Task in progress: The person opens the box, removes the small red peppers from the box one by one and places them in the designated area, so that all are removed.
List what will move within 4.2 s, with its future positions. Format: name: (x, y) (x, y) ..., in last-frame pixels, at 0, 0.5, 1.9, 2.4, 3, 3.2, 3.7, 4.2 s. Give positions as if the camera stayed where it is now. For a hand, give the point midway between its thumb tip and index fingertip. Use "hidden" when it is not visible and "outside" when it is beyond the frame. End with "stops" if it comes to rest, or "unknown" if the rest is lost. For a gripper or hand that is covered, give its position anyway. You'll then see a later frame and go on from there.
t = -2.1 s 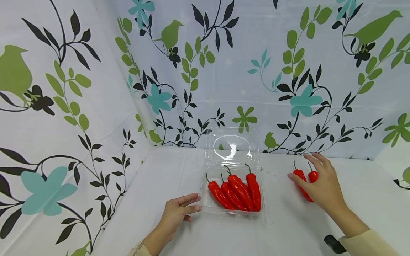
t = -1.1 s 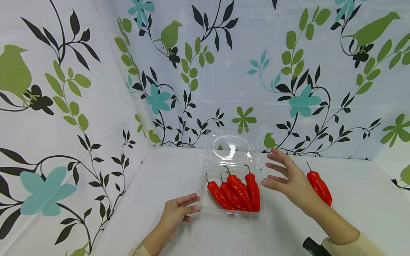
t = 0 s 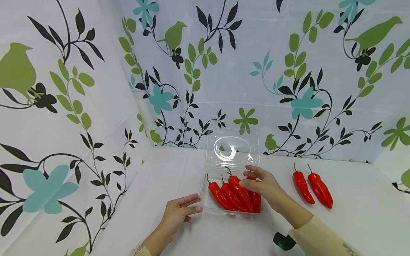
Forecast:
small red pepper: (240, 191) (240, 191) (234, 194) (234, 192) (240, 189) (243, 187) (254, 185) (278, 183)
right hand: (239, 174) (232, 179) (227, 189) (229, 183) (238, 179) (241, 178) (251, 174) (275, 170)

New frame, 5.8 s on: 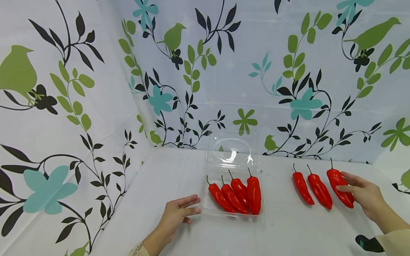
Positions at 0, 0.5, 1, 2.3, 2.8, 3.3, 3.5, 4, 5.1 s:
right hand: (337, 177) (335, 184) (336, 187) (342, 174) (311, 162) (266, 171) (257, 173) (245, 176) (217, 187)

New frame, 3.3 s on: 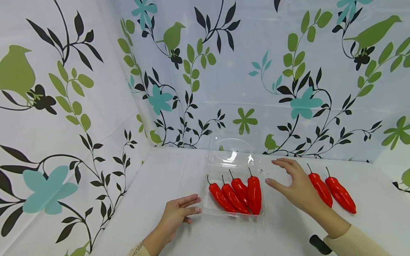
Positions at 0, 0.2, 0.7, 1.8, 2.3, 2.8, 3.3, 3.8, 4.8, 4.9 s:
small red pepper: (220, 198) (220, 198) (220, 198) (220, 198) (220, 198) (220, 198) (220, 197) (220, 196) (223, 190) (225, 189)
right hand: (266, 170) (257, 172) (245, 176) (217, 186) (213, 191) (213, 195) (214, 193) (214, 191) (219, 181) (220, 179)

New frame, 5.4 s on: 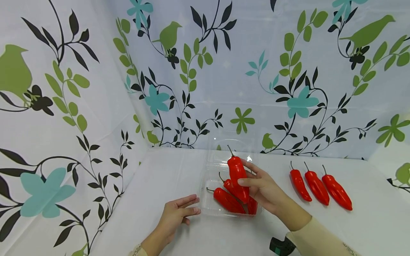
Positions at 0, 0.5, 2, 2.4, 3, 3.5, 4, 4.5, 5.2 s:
small red pepper: (238, 179) (261, 167) (281, 183) (281, 184) stops
right hand: (237, 169) (260, 158) (277, 176) (277, 177) (278, 176) (280, 178) (272, 170) (259, 172) (244, 175)

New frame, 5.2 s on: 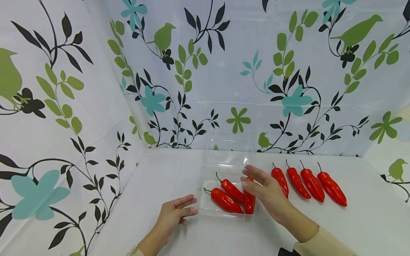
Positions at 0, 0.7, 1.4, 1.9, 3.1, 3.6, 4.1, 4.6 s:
small red pepper: (226, 201) (226, 201) (226, 201) (222, 202) (222, 194) (228, 188) (245, 182) (268, 189)
right hand: (240, 174) (223, 185) (217, 191) (214, 196) (215, 187) (226, 176) (246, 171) (269, 176)

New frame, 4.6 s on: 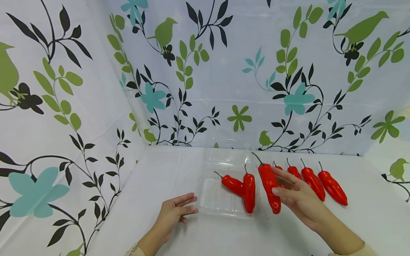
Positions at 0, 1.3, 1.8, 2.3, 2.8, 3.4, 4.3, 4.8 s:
small red pepper: (270, 187) (302, 204) (304, 207) (304, 208) (304, 208) (303, 208) (302, 206) (302, 205)
right hand: (270, 175) (298, 193) (298, 197) (297, 198) (298, 198) (301, 198) (265, 181) (244, 179)

